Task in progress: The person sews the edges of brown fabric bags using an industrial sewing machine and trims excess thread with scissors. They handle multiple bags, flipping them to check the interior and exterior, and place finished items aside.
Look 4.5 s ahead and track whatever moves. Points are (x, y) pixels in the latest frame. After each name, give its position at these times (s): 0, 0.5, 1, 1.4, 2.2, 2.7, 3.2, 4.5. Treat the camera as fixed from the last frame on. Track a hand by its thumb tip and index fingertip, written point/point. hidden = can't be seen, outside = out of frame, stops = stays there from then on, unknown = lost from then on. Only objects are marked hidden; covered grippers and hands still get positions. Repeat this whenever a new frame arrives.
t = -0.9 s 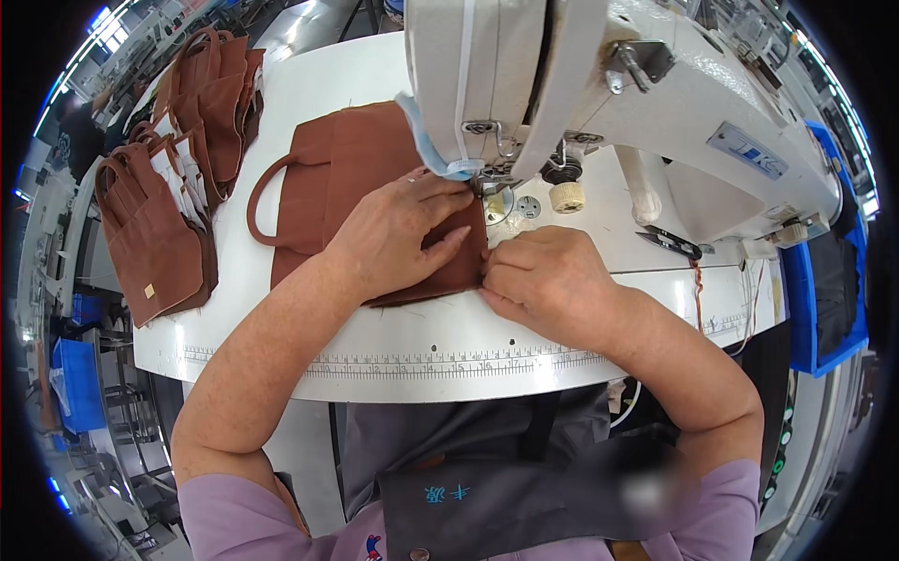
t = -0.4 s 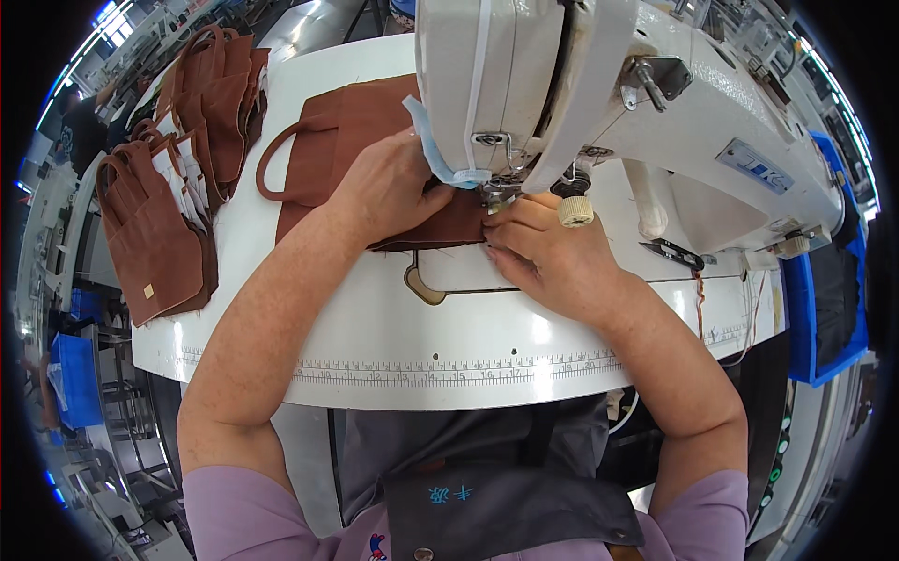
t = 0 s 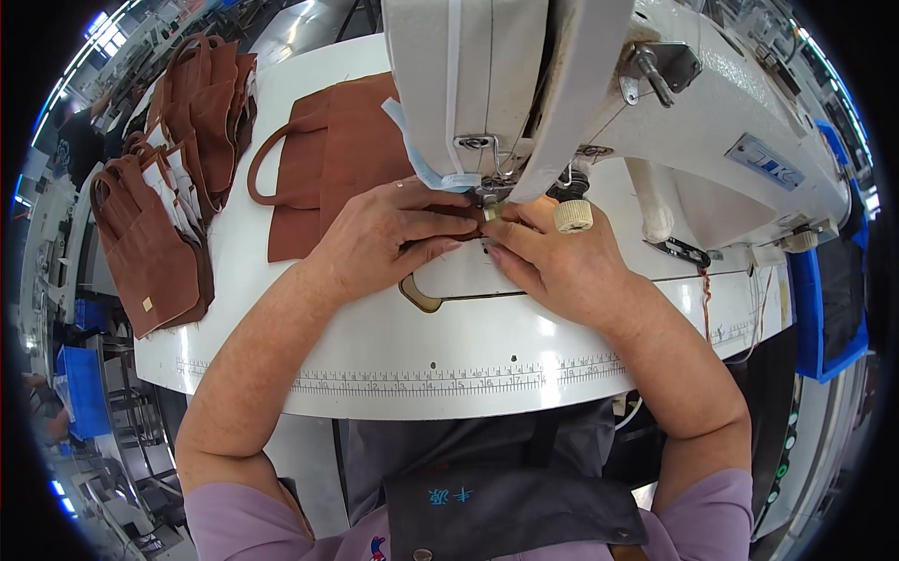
brown fabric bag with handles: (358, 161) (354, 156) (341, 195) (339, 190) (345, 287) (378, 325) (376, 312) (367, 299)
left hand: (448, 240)/(467, 220) (443, 221)/(468, 200) (437, 241)/(467, 211) (437, 233)/(466, 204) (458, 295)/(463, 242) (465, 296)/(470, 216) (462, 300)/(457, 229) (450, 325)/(473, 289)
right hand: (498, 254)/(496, 232) (502, 247)/(498, 224) (506, 244)/(497, 224) (508, 240)/(497, 221) (504, 236)/(492, 214) (505, 237)/(490, 215) (510, 262)/(511, 253) (517, 298)/(501, 287)

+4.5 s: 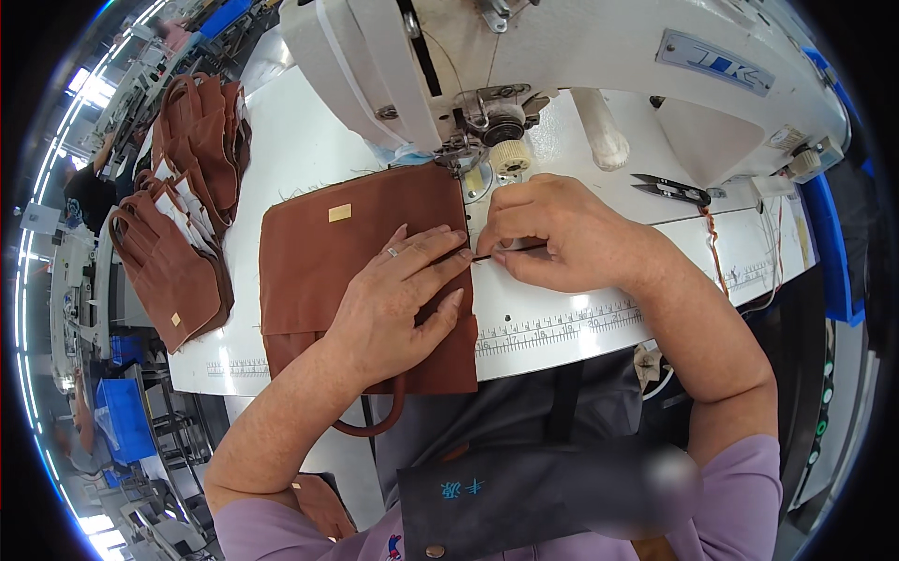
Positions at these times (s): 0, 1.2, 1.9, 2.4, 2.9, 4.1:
brown fabric bag with handles: (365, 280) (363, 232) (363, 230) (359, 227) (349, 197) (335, 297)
left hand: (448, 296)/(464, 258) (439, 239)/(445, 212) (437, 246)/(449, 227) (452, 272)/(457, 224) (444, 224)/(448, 185) (389, 385)/(364, 324)
right hand: (507, 261)/(489, 253) (496, 227)/(477, 204) (498, 254)/(486, 242) (502, 241)/(492, 225) (498, 225)/(482, 195) (485, 220)/(482, 200)

